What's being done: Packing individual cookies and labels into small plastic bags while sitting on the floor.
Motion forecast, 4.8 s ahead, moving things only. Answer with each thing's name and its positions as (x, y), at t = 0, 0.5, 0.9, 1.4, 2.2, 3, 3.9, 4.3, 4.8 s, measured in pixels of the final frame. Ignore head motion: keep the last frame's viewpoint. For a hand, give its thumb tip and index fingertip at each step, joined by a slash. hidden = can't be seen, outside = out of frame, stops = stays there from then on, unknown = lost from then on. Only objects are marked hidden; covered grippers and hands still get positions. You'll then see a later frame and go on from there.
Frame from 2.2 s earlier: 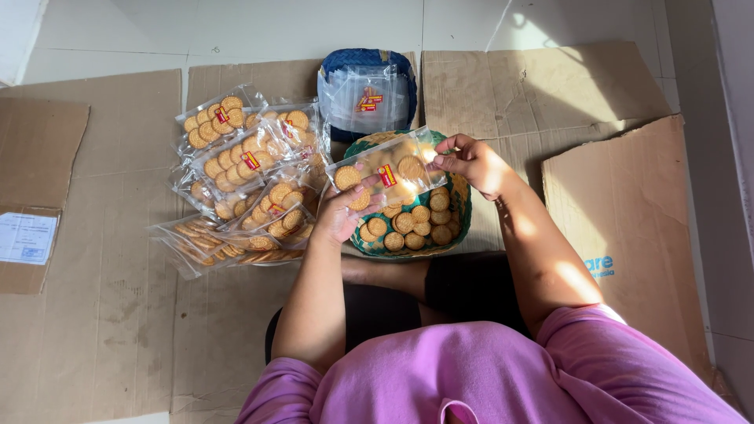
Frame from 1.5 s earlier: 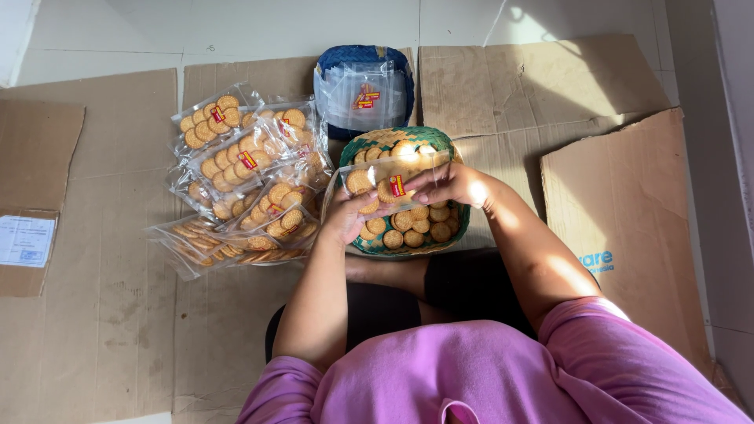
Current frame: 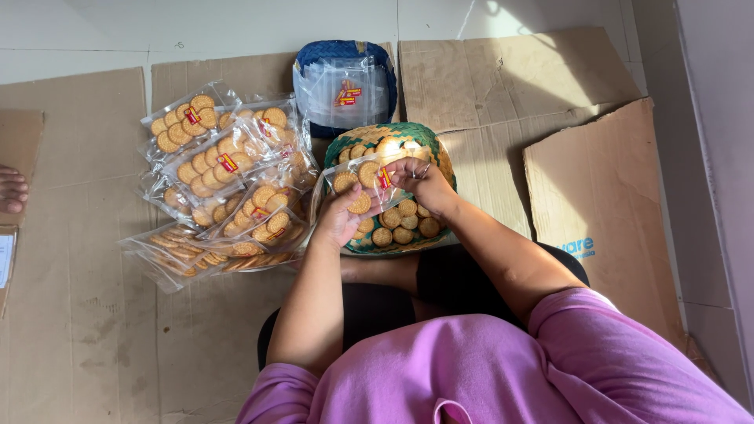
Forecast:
round golden cookie: (371, 174) (366, 177) (362, 177) (356, 175) (346, 173) (344, 171) (344, 171) (350, 174) (353, 174)
round golden cookie: hidden hidden hidden hidden hidden (418, 176) (427, 132) (398, 172) (370, 189)
left hand: (360, 184)/(361, 187) (366, 187)/(361, 186) (363, 181)/(365, 182) (351, 181)/(358, 186) (340, 176)/(350, 179) (336, 174)/(350, 177) (339, 176)/(349, 177) (346, 180)/(351, 181) (352, 181)/(351, 178)
right hand: (388, 179)/(384, 167) (388, 192)/(384, 167) (390, 182)/(375, 169) (398, 164)/(380, 160) (402, 215)/(397, 217) (416, 174)/(407, 162) (433, 129)/(442, 122) (406, 155)/(403, 155) (392, 191)/(386, 177)

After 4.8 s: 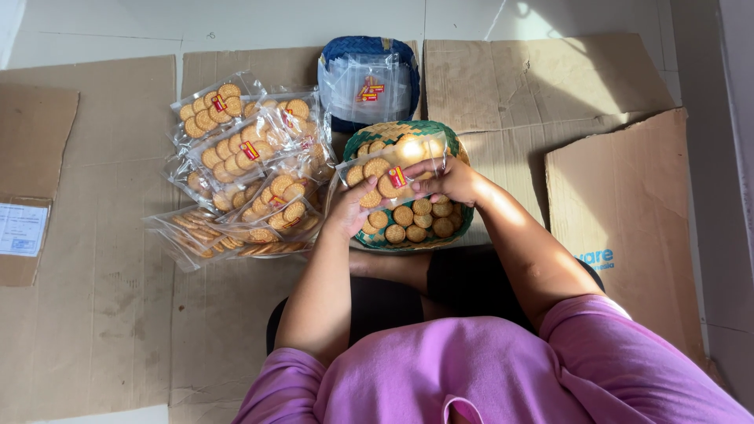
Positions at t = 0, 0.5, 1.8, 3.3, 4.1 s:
clear plastic bag with red label: (391, 175) (392, 176) (393, 177) (377, 155) (361, 156)
round golden cookie: (376, 170) (378, 170) (378, 170) (353, 158) (340, 157)
round golden cookie: (392, 185) (391, 188) (389, 191) (369, 177) (357, 175)
left hand: (374, 176)/(373, 173) (378, 177)/(377, 175) (382, 184)/(376, 174) (355, 174)/(351, 165) (343, 173)/(338, 165)
right hand: (414, 188)/(408, 174) (412, 185)/(403, 176) (423, 189)/(404, 177) (437, 156)/(438, 157) (430, 165)/(425, 154)

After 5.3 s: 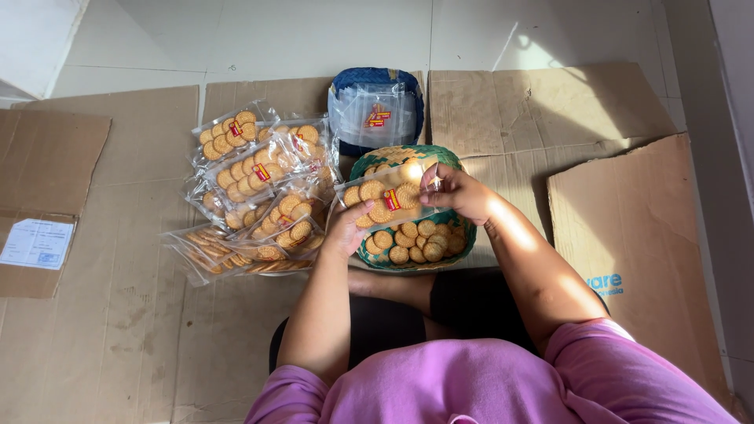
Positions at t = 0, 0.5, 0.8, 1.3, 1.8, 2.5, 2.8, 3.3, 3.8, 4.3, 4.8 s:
clear plastic bag with red label: (389, 197) (390, 197) (392, 194) (394, 187) (382, 180) (380, 179) (381, 177) (389, 184) (392, 187) stops
round golden cookie: (371, 191) (374, 190) (376, 190) (373, 189) (362, 185) (359, 183) (359, 181) (368, 183) (373, 184) (375, 187) (376, 192)
round golden cookie: (408, 196) (396, 187) (398, 188) (389, 185) (379, 178) (375, 176) (375, 174) (385, 178) (391, 181) (393, 187) (393, 188)
round golden cookie: hidden hidden hidden hidden hidden hidden (460, 170) (462, 152) (429, 185) (419, 196) (414, 200)
left hand: (372, 203)/(367, 191) (376, 204)/(371, 190) (386, 208)/(376, 195) (378, 201)/(373, 197) (369, 197)/(365, 194) (367, 193)/(363, 190) (366, 193)/(362, 188) (376, 195)/(368, 188) (381, 200)/(372, 188) (389, 203)/(378, 189) (392, 207)/(381, 195)
right hand: (418, 200)/(419, 184) (417, 214)/(404, 190) (409, 198)/(412, 184) (439, 145)/(436, 140) (408, 241)/(411, 231) (422, 236)/(433, 229) (469, 171)/(463, 162) (465, 153)/(476, 140) (425, 176)/(425, 165) (422, 198)/(417, 181) (420, 198)/(419, 197)

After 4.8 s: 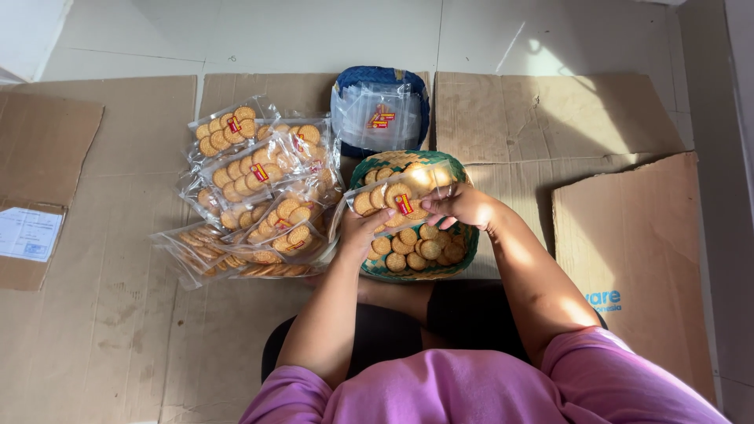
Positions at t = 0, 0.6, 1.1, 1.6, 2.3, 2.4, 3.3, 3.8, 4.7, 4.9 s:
clear plastic bag with red label: (398, 198) (393, 199) (419, 213) (417, 208) (419, 206) (420, 207) (407, 209) (383, 192) (380, 201) (380, 201)
round golden cookie: (397, 194) (394, 193) (410, 212) (405, 210) (408, 203) (406, 204) (394, 208) (373, 194) (371, 202) (369, 202)
round golden cookie: (417, 207) (404, 207) (432, 214) (427, 208) (427, 211) (426, 212) (416, 213) (394, 197) (392, 204) (389, 205)
left hand: (395, 213)/(384, 200) (389, 207)/(379, 199) (410, 244)/(414, 223) (419, 233)/(419, 212) (418, 230)/(419, 209) (416, 231)/(417, 211) (413, 227)/(407, 198) (387, 210)/(382, 188) (386, 218)/(375, 195) (384, 217)/(376, 194)
right hand: (424, 205)/(423, 204) (424, 206)/(421, 202) (436, 194)/(437, 196) (429, 202)/(426, 188) (429, 199)/(431, 186) (431, 199)/(429, 193) (419, 198)/(409, 190) (446, 154)/(424, 130) (426, 236)/(425, 240) (456, 181)/(446, 172)

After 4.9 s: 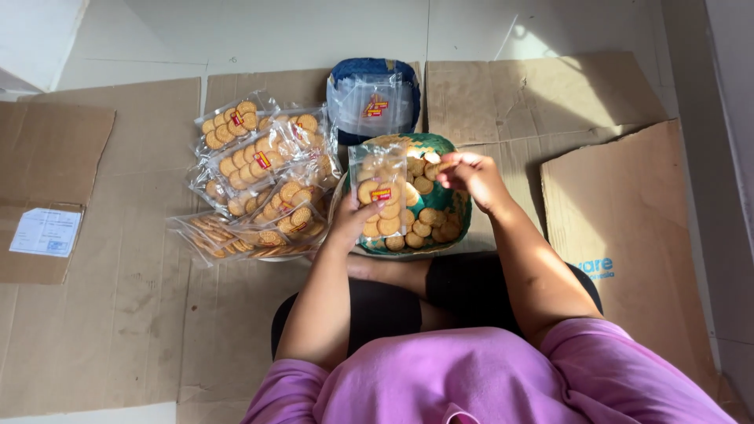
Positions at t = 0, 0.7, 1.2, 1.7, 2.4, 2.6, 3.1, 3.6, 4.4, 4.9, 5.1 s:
clear plastic bag with red label: (379, 191) (407, 197) (406, 205) (410, 213) (410, 210) (408, 213) (388, 195) (367, 183) (389, 200) (398, 209) (400, 208)
round golden cookie: (369, 192) (395, 196) hidden hidden hidden hidden hidden hidden hidden hidden hidden
round golden cookie: (389, 194) (415, 200) hidden hidden hidden hidden hidden hidden hidden hidden hidden
round golden cookie: (439, 170) (466, 119) (431, 163) (411, 197) (410, 197) (408, 197) (379, 183) (355, 171) (379, 186) (394, 195) (395, 196)
left hand: (385, 206)/(376, 184) (410, 214)/(404, 187) (409, 218)/(406, 190) (414, 230)/(413, 200) (412, 214)/(412, 196) (410, 204)/(413, 200) (378, 186)/(382, 184) (353, 175)/(358, 175) (379, 192)/(377, 181) (394, 204)/(397, 190) (395, 204)/(399, 191)
right hand: (455, 166)/(444, 158) (472, 125)/(471, 105) (421, 168)/(422, 155) (419, 201)/(421, 187) (422, 193)/(422, 186) (419, 193)/(421, 188) (438, 166)/(436, 160) (423, 215)/(423, 213) (439, 162)/(439, 156) (436, 149)/(445, 136) (431, 155)/(435, 141)

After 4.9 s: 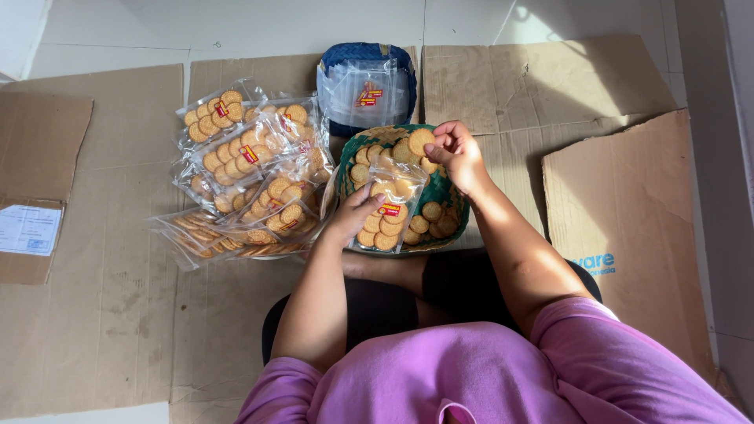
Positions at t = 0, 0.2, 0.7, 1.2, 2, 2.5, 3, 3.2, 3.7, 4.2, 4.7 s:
round golden cookie: (422, 141) (414, 149) (417, 169) (411, 182) (405, 186) (407, 195) stops
left hand: (383, 201)/(386, 187) (384, 202)/(388, 188) (384, 201)/(388, 188) (388, 204)/(391, 188) (391, 213)/(388, 185) (394, 215)/(390, 185) (395, 207)/(388, 177) (394, 209)/(389, 184) (395, 206)/(390, 188) (397, 209)/(396, 187) (393, 204)/(390, 180)
right hand: (425, 145)/(435, 131) (420, 151)/(424, 136) (406, 185)/(404, 170) (408, 191)/(403, 183) (406, 187)/(404, 173) (405, 189)/(405, 181) (402, 193)/(394, 178) (404, 198)/(400, 188) (400, 197)/(389, 188) (414, 203)/(411, 194) (410, 193)/(407, 183)

